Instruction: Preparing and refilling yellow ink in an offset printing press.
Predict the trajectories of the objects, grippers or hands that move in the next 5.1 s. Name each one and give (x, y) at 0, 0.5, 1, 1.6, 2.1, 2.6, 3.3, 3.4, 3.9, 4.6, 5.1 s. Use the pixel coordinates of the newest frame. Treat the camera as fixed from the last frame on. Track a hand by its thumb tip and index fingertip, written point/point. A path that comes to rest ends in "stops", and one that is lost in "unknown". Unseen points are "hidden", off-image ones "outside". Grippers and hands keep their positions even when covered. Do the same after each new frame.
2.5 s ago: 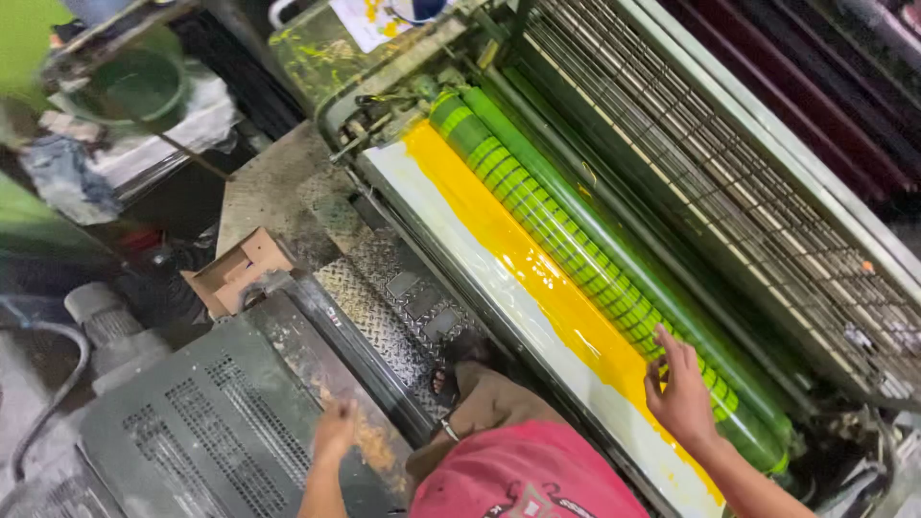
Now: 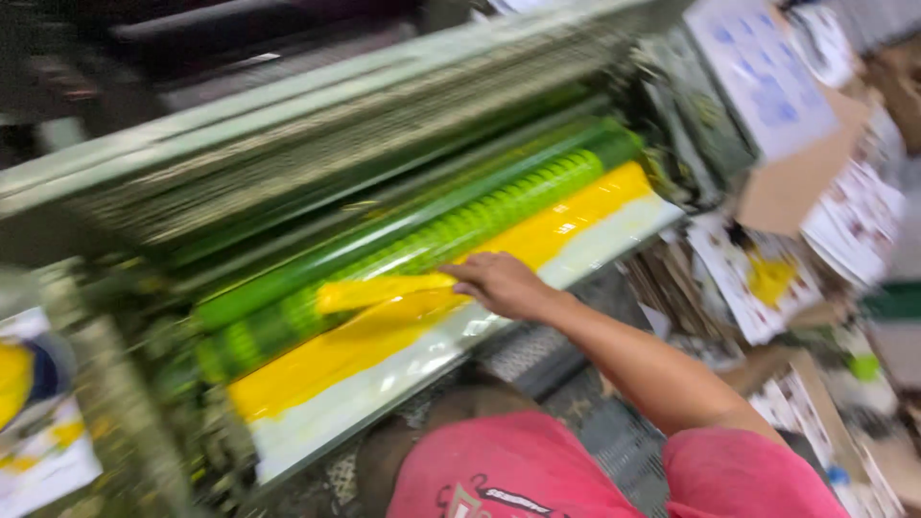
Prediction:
yellow-coated ink spatula: (394, 289) (647, 176) (613, 182) (501, 241) (390, 312) (455, 300) (521, 194) (518, 181) (619, 136) (605, 130) (609, 114)
right hand: (458, 290)/(444, 270) (676, 176)/(677, 170) (638, 172)/(634, 162) (529, 223)/(528, 213) (419, 295)/(410, 285) (500, 303)/(500, 291) (540, 170)/(557, 158) (535, 158)/(550, 146) (646, 120)/(662, 122) (613, 104)/(632, 106) (634, 98)/(630, 92)

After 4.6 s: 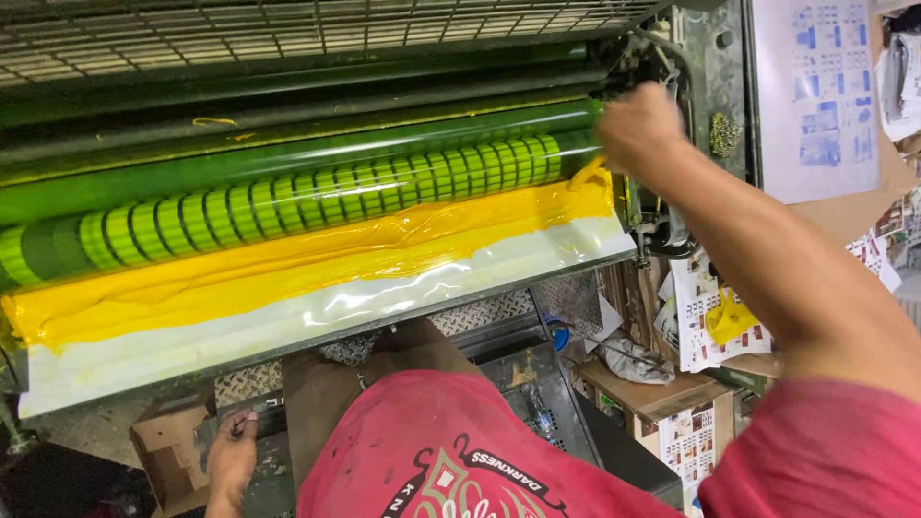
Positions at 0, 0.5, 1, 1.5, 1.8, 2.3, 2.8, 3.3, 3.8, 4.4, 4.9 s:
yellow-coated ink spatula: (591, 168) (611, 151) (571, 183) (472, 218) (408, 235) (260, 285) (338, 252) (388, 194) (271, 288) (496, 244) (514, 197)
left hand: (250, 419)/(248, 418) (255, 438)/(257, 436) (248, 411)/(246, 407) (248, 427)/(252, 425) (247, 444)/(254, 443) (255, 444)/(260, 442) (247, 441)/(254, 438) (246, 452)/(251, 450) (263, 451)/(267, 447) (242, 433)/(250, 431) (270, 434)/(270, 432)
right hand: (617, 140)/(636, 154) (647, 144)/(650, 135) (599, 183)/(597, 167) (504, 211)/(504, 198) (438, 230)/(441, 215) (304, 300)/(309, 283) (398, 285)/(390, 269) (428, 163)/(448, 163) (320, 308)/(339, 308) (531, 258)/(553, 268) (538, 180)/(562, 168)

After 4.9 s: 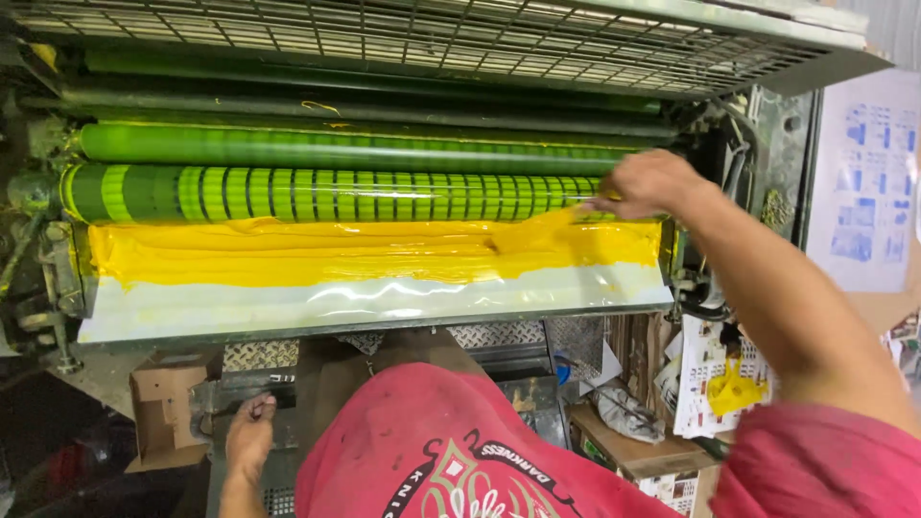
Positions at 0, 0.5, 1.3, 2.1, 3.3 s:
yellow-coated ink spatula: (558, 222) (587, 189) (578, 232) (503, 162) (460, 234)
left hand: (268, 402)/(267, 400) (264, 430)/(270, 424) (271, 396)/(269, 396) (277, 426)/(275, 427) (275, 412)/(274, 409)
right hand: (587, 210)/(609, 204) (638, 178)/(654, 175) (600, 236)/(608, 223) (538, 138)/(584, 141) (485, 237)/(502, 232)

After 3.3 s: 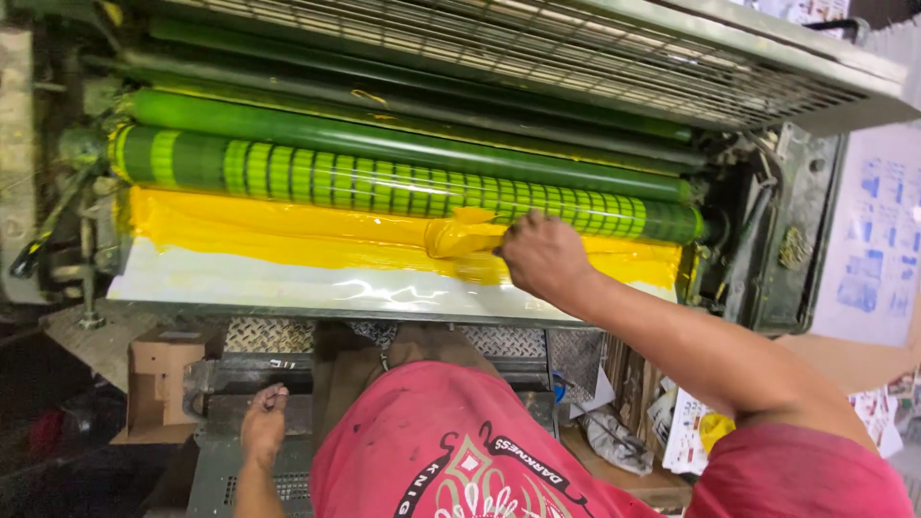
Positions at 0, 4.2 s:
yellow-coated ink spatula: (484, 242) (548, 257)
left hand: (281, 392)/(281, 389) (255, 367)/(239, 374)
right hand: (507, 247)/(525, 244) (550, 330)/(553, 314)

